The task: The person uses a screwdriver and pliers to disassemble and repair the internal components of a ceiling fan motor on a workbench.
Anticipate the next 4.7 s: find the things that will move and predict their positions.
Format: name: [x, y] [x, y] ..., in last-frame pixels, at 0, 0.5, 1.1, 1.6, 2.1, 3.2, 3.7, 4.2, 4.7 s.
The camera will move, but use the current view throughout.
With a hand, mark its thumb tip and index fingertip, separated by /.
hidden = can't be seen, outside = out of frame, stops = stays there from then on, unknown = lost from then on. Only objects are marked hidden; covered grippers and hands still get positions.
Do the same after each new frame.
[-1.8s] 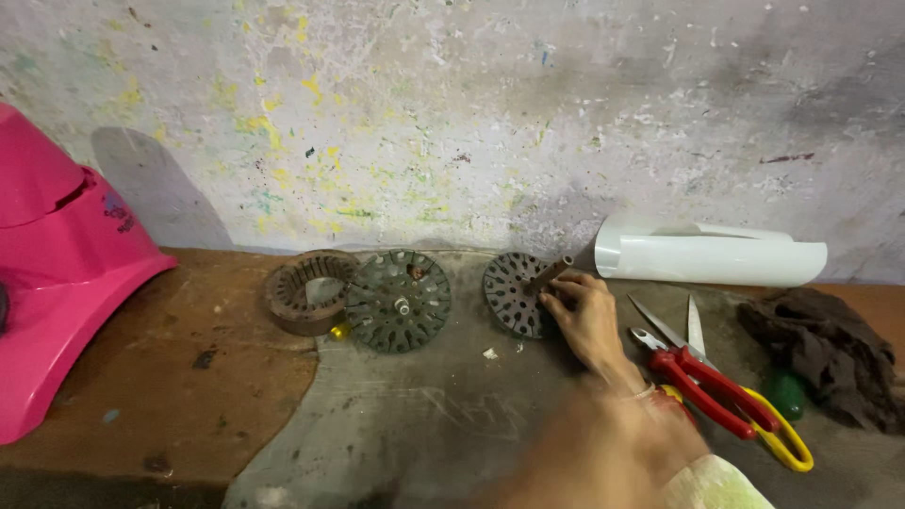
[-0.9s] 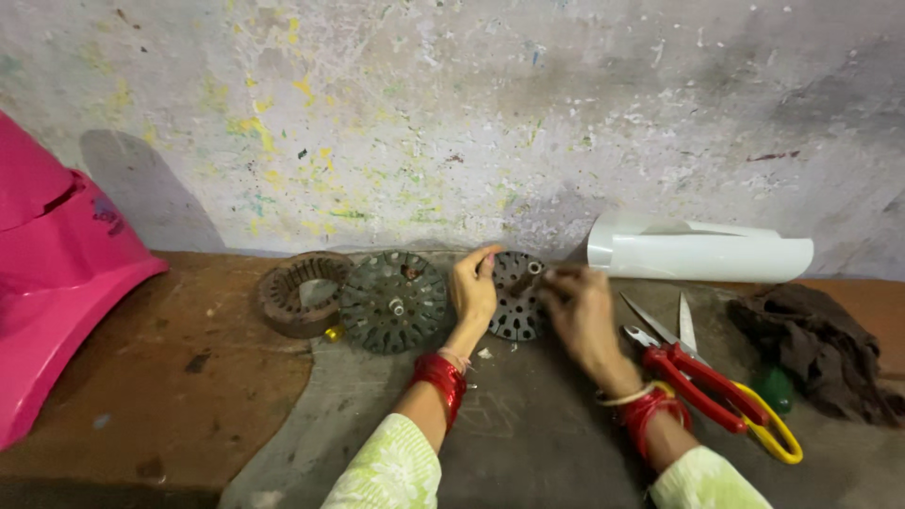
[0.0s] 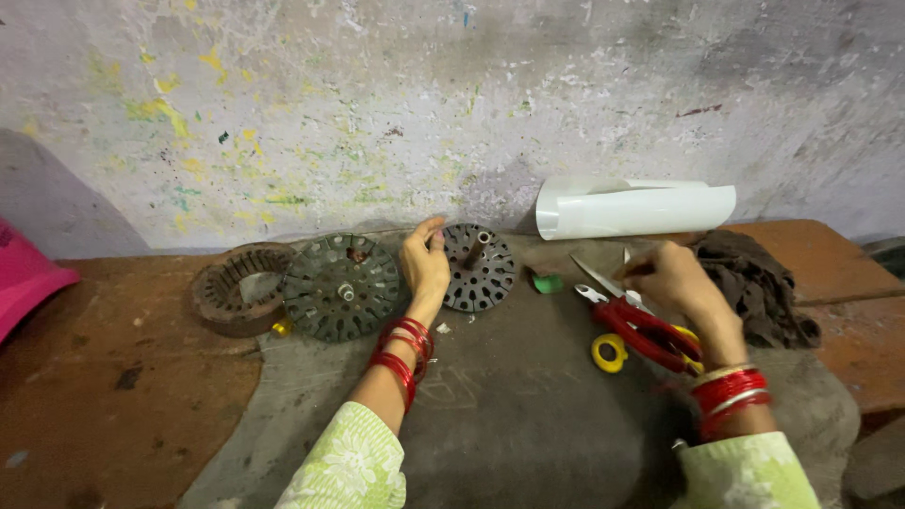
dark slotted fan stator with long shaft: [472, 269] [475, 267] [473, 251] [477, 247] [477, 248] [468, 269] [474, 248] stops
yellow-handled screwdriver: [281, 328] [281, 328] [281, 328] [275, 320] hidden [560, 171] [591, 222] [568, 266] [570, 274]
left hand: [439, 233]/[441, 220] [452, 239]/[441, 221] [471, 251]/[453, 233] [470, 273]/[457, 264] [467, 269]/[456, 268] [436, 230]/[437, 234] [445, 212]/[446, 207] [454, 214]/[458, 207] [460, 219]/[468, 213]
right hand: [627, 283]/[621, 273] [574, 254]/[580, 244] [383, 240]/[365, 235] [391, 241]/[364, 241] [392, 234]/[367, 233] [505, 180]/[505, 178] [532, 204]/[535, 201] [505, 243]/[507, 235] [510, 241]/[512, 231]

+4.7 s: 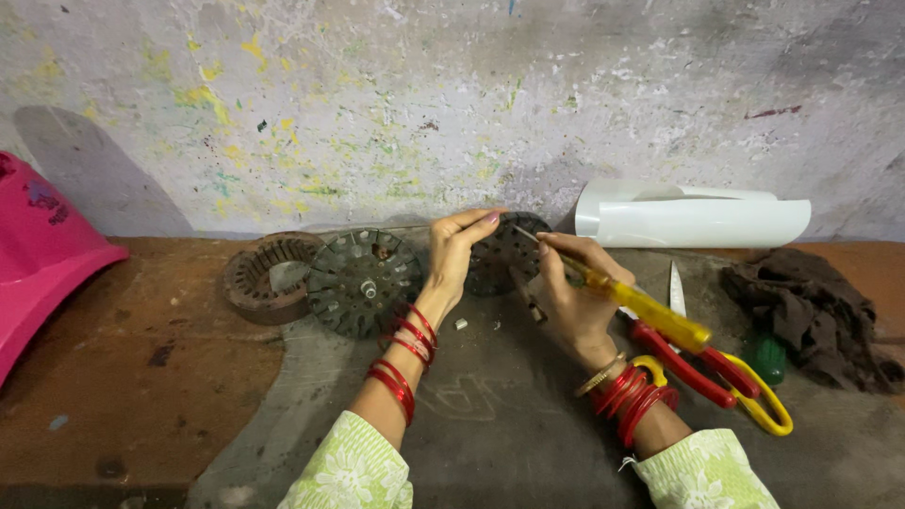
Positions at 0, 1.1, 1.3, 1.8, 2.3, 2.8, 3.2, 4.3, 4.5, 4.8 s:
yellow-handled screwdriver: [611, 287] [608, 274] [608, 274] [609, 277] [619, 271] [612, 272] [588, 291] [576, 305] [610, 300] [604, 299]
right hand: [547, 246]/[549, 235] [542, 240]/[552, 243] [541, 241]/[551, 243] [544, 239]/[553, 246] [550, 236]/[556, 243] [546, 238]/[554, 245] [531, 246]/[542, 246] [527, 254]/[539, 260] [554, 249]/[563, 257] [550, 248]/[558, 253]

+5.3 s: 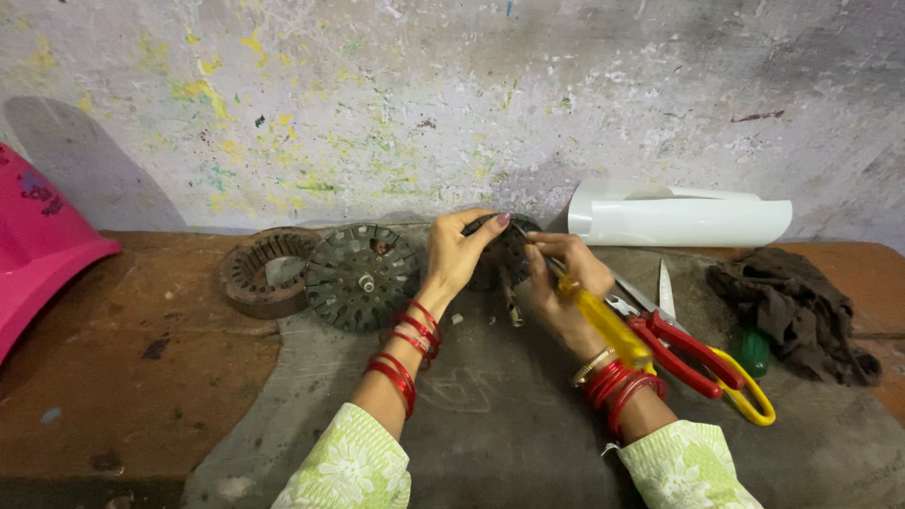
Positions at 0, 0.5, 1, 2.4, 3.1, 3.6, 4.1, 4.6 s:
left hand: [506, 218]/[501, 216] [505, 218]/[501, 224] [505, 219]/[500, 223] [472, 217]/[478, 221] [500, 210]/[494, 224] [492, 206]/[486, 223] [473, 209]/[480, 220] [477, 208]/[478, 232]
right hand: [531, 247]/[542, 248] [526, 245]/[538, 245] [526, 245]/[535, 247] [538, 247]/[548, 251] [531, 246]/[541, 249] [532, 248]/[543, 255] [550, 246]/[558, 253] [559, 233]/[565, 229]

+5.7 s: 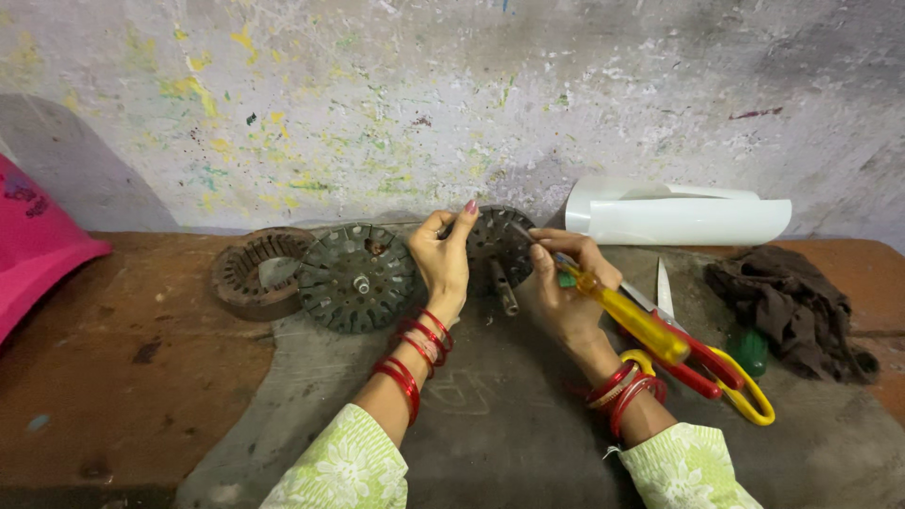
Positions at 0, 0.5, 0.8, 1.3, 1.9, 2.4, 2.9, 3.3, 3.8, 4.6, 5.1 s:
yellow-handled screwdriver: [597, 290] [600, 275] [576, 290] [577, 307] [580, 305] [578, 312] [586, 307] [577, 306] [576, 311] [578, 306] [597, 307]
left hand: [471, 207]/[471, 227] [478, 207]/[471, 233] [485, 209]/[472, 234] [498, 211]/[478, 227] stops
right hand: [541, 243]/[548, 242] [539, 244]/[546, 244] [531, 248]/[541, 249] [527, 254]/[538, 256] [530, 256]/[542, 258] [529, 264]/[539, 265] [534, 257]/[545, 260] [530, 254]/[541, 258] [534, 259]/[541, 260] [532, 258]/[541, 259] [547, 252]/[556, 255]

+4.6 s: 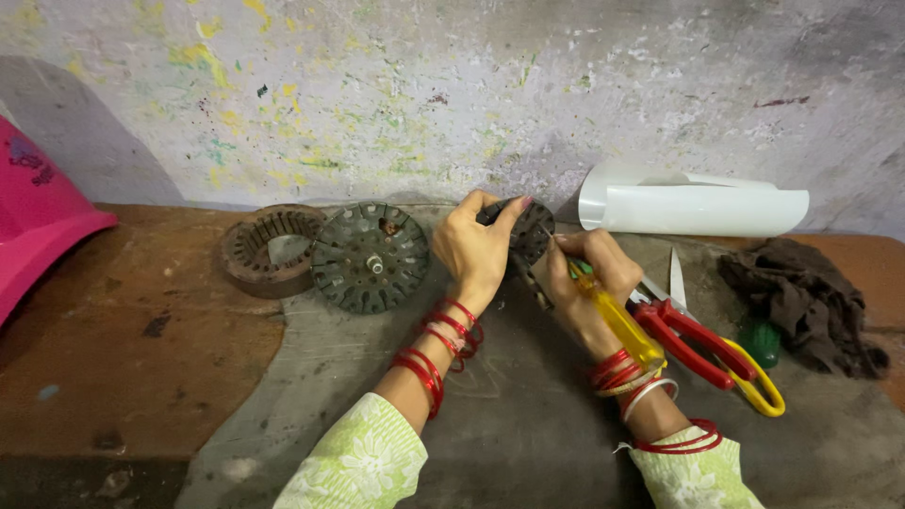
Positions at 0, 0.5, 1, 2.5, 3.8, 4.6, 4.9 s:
yellow-handled screwdriver: [600, 297] [620, 298] [600, 296] [604, 294] [612, 287] [630, 274] [636, 269]
right hand: [554, 245]/[563, 247] [571, 240]/[580, 244] [560, 238]/[571, 239] [559, 242]/[568, 240] [564, 246]/[572, 245] [575, 239]/[584, 244] [577, 236]/[586, 246]

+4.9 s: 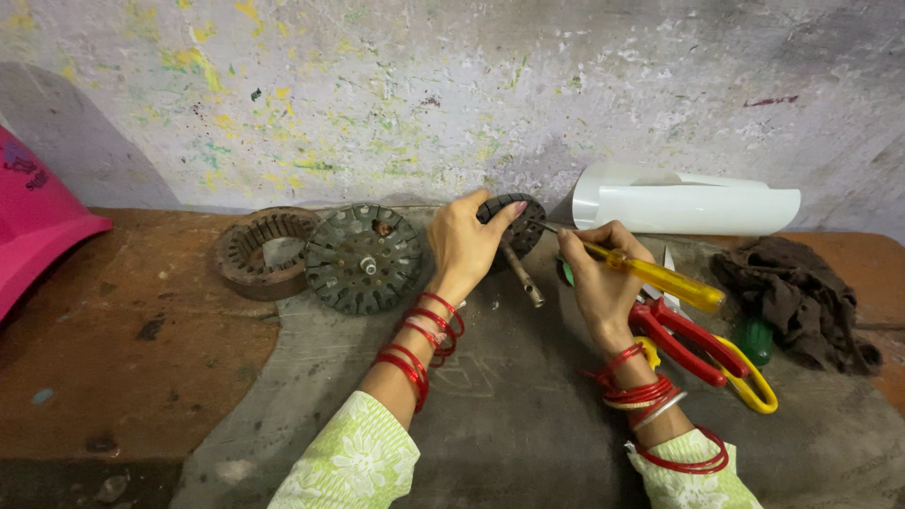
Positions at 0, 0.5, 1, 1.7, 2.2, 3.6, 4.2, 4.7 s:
yellow-handled screwdriver: [625, 263] [608, 274] [617, 277] [590, 279] [595, 287] [597, 290] [595, 289] [611, 271]
left hand: [522, 202]/[493, 216] [522, 201]/[494, 219] [511, 197]/[489, 210] [524, 204]/[496, 216] [525, 205]/[494, 214] [531, 207]/[499, 217] [526, 205]/[496, 221] [539, 217]/[498, 183]
right hand: [567, 231]/[575, 241] [560, 236]/[569, 242] [563, 238]/[570, 245] [547, 235]/[559, 242] [551, 243]/[563, 251] [555, 242]/[568, 251] [555, 241]/[567, 249] [566, 232]/[576, 241]

